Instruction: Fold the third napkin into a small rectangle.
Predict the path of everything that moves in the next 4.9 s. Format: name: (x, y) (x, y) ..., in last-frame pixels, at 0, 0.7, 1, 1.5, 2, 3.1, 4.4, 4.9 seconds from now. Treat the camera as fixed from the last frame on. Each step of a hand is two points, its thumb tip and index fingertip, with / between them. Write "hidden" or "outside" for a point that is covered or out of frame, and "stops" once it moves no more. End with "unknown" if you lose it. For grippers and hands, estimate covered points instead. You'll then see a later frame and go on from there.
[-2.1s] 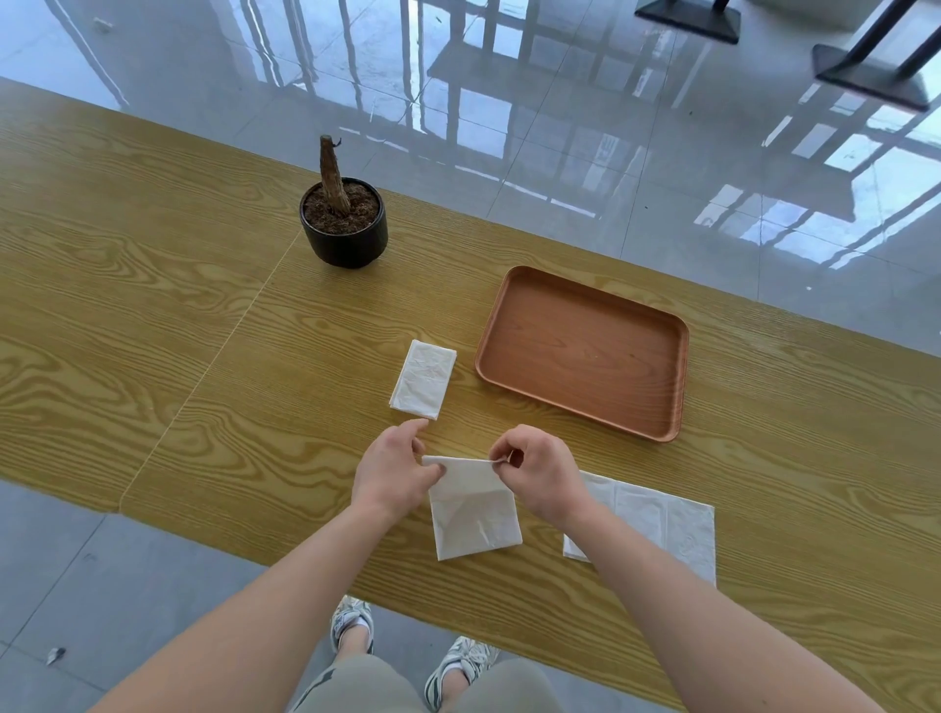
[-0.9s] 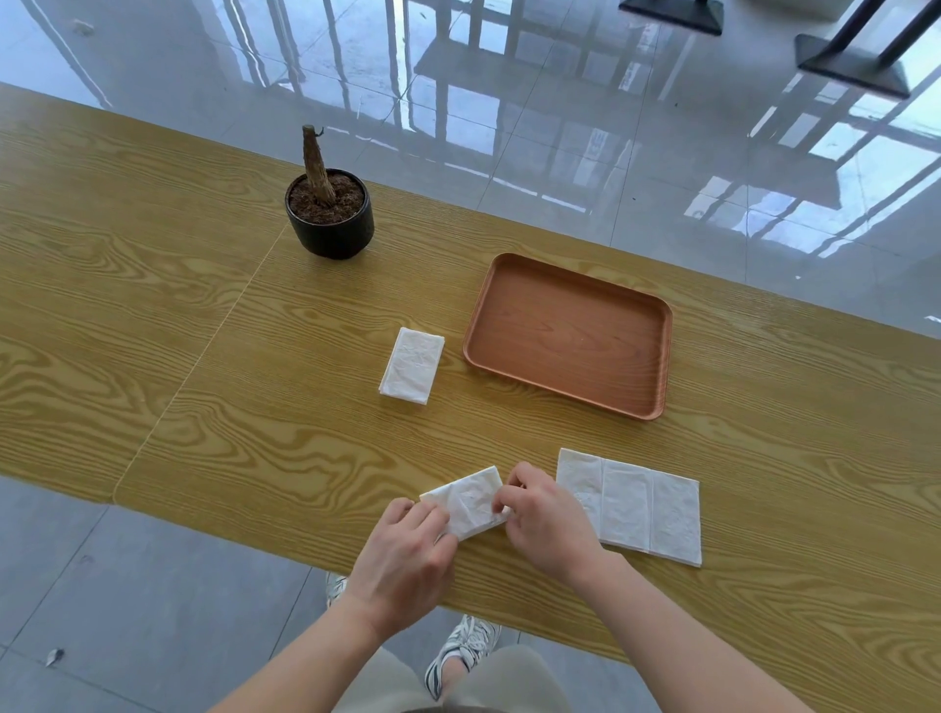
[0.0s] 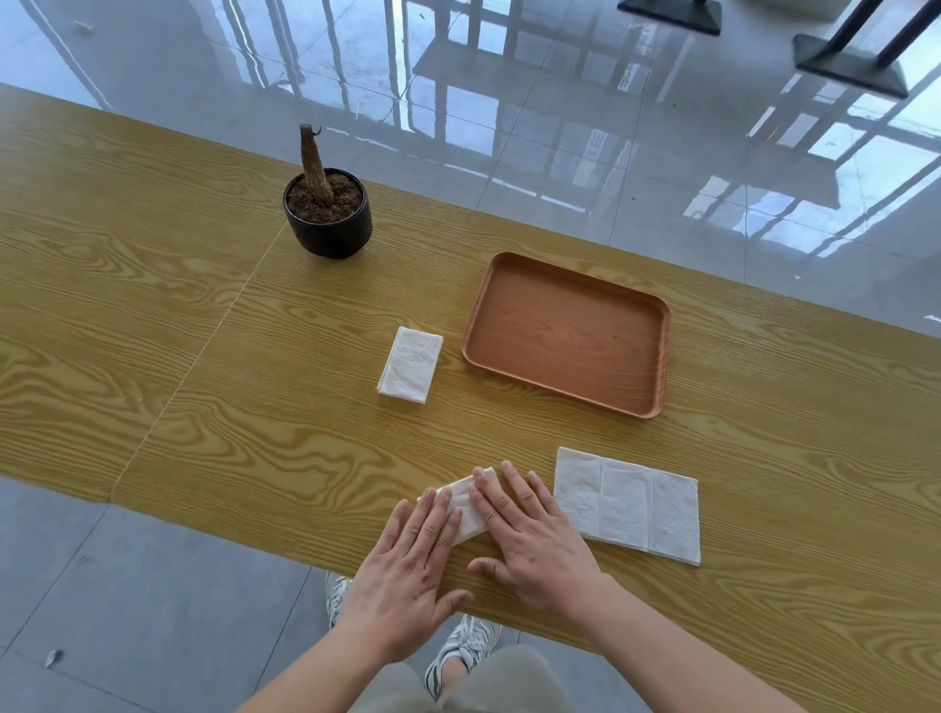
white paper napkin: (468, 506) (463, 507) (464, 508) (465, 510) (468, 443) (414, 362) stops
left hand: (470, 591)/(448, 511) (458, 576)/(463, 525) (444, 550)/(453, 520) (430, 551)/(438, 540) (475, 483)/(476, 498) (391, 379)/(389, 392) (389, 373)/(382, 384) (388, 373)/(377, 370)
right hand: (469, 560)/(476, 484) (481, 491)/(480, 469) (483, 481)/(484, 485) (499, 498)/(498, 501) (496, 464)/(500, 467) (423, 390)/(429, 397) (421, 384)/(428, 390) (423, 382)/(433, 382)

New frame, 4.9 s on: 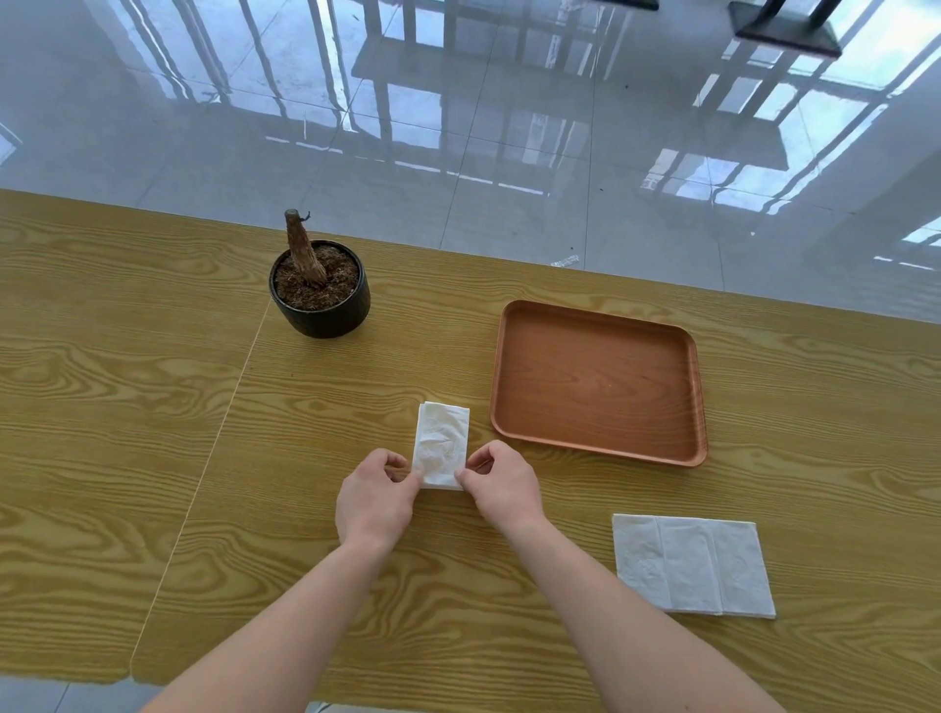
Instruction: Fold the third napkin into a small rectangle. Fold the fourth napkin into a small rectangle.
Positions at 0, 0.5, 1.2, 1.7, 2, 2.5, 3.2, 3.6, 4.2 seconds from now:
white paper napkin: (691, 565) (691, 565) (691, 565) (692, 568) (686, 573) (688, 567) (598, 566) (598, 588) (581, 566)
left hand: (418, 466)/(405, 463) (448, 474)/(433, 436) (610, 533)/(590, 490) (651, 540)/(624, 509) (642, 539)/(629, 515) (628, 519)/(646, 523) (559, 476)/(565, 469) (562, 547)/(570, 520) (569, 664)/(586, 619)
right hand: (458, 468)/(468, 466) (494, 458)/(501, 460) (681, 518)/(681, 509) (743, 543)/(739, 507) (735, 550)/(729, 518) (739, 554)/(726, 541) (657, 591)/(648, 574) (639, 607)/(633, 571) (653, 630)/(636, 604)

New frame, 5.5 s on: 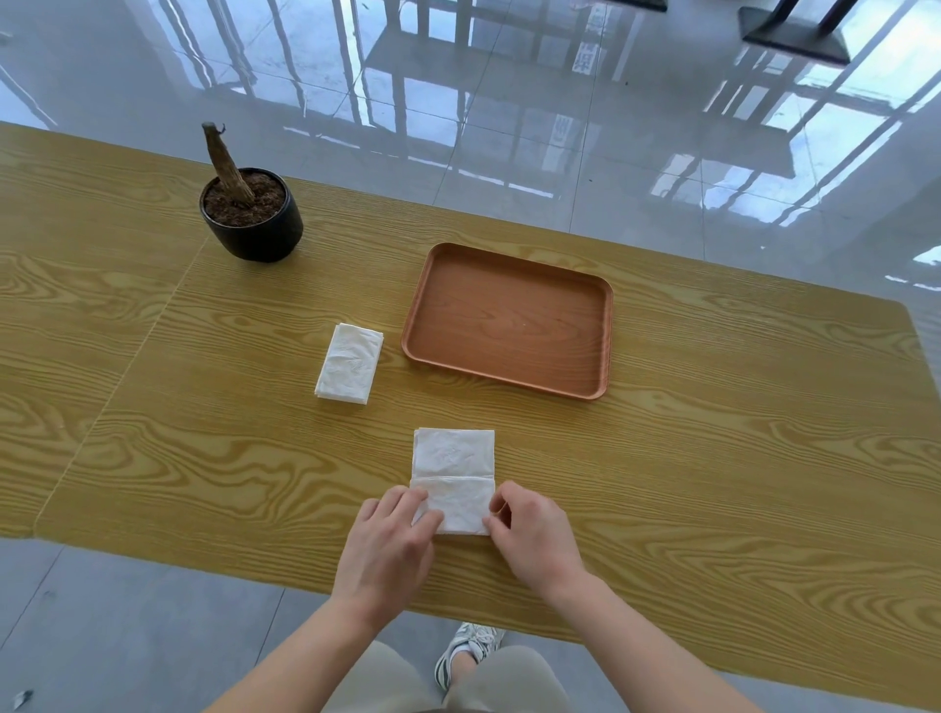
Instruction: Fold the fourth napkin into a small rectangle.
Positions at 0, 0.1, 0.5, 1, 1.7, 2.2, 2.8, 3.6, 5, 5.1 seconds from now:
white paper napkin: (453, 481) (454, 481) (455, 481) (455, 482) (453, 507) (452, 507) (454, 511) (449, 510) (436, 430) (430, 425)
left hand: (418, 543)/(429, 529) (422, 534)/(427, 515) (430, 521)/(434, 501) (431, 511)/(433, 487) (426, 496)/(429, 491) (407, 534)/(418, 529) (456, 570)/(436, 495) (422, 524)/(417, 509) (427, 461)/(425, 467) (419, 454)/(418, 460)
right hand: (486, 511)/(493, 511) (492, 490)/(496, 488) (489, 440)/(494, 433) (497, 443)/(492, 439) (496, 492)/(486, 485) (484, 528)/(475, 521) (458, 556)/(473, 491) (477, 489)/(483, 486) (459, 458)/(463, 461) (449, 453)/(455, 456)

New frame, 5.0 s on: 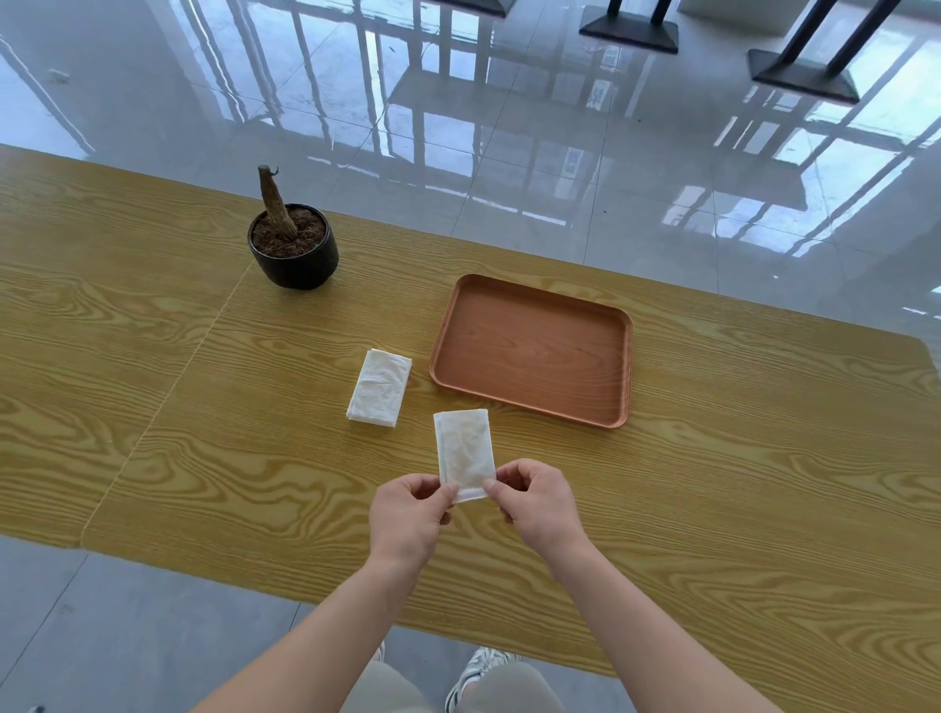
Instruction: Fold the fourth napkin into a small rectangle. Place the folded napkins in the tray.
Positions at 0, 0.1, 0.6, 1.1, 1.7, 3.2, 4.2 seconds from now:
white paper napkin: (465, 454) (459, 449) (401, 406) (383, 379) (380, 383) (379, 387) (359, 402)
stack of folded white napkins: (379, 388) (379, 388) (379, 388) (379, 388) (379, 388) (379, 388) (359, 402)
left hand: (456, 485)/(454, 490) (449, 478)/(447, 483) (385, 428)/(382, 429) (362, 391)/(360, 392) (357, 393)/(348, 388) (369, 423)/(366, 432) (329, 407)/(307, 409)
right hand: (486, 482)/(490, 486) (476, 477)/(482, 480) (413, 436)/(421, 443) (392, 401)/(397, 409) (391, 407)/(399, 407) (397, 358)/(407, 353) (388, 395)/(405, 405)

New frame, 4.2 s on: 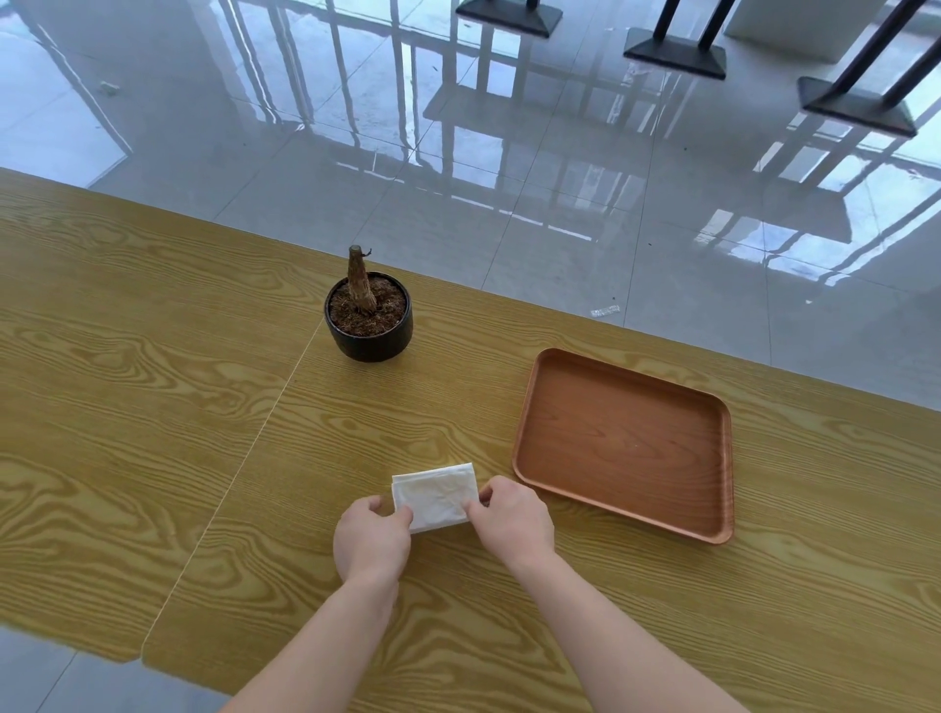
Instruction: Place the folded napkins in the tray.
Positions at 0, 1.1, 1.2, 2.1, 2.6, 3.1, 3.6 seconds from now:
white paper napkin: (435, 497) (448, 487) (452, 484) (583, 413) (584, 395) (583, 394) (580, 381)
stack of folded white napkins: (435, 497) (448, 487) (452, 485) (589, 413) (591, 393) (589, 391) (586, 377)
left hand: (405, 503)/(377, 499) (419, 493)/(413, 487) (421, 489)/(417, 483) (559, 415)/(544, 405) (563, 405)/(554, 387) (549, 410)/(552, 405) (544, 400)/(551, 403)
right hand: (469, 493)/(483, 501) (475, 503)/(485, 512) (479, 504)/(491, 511) (608, 425)/(618, 431) (603, 411)/(617, 417) (603, 423)/(614, 419) (604, 405)/(609, 406)

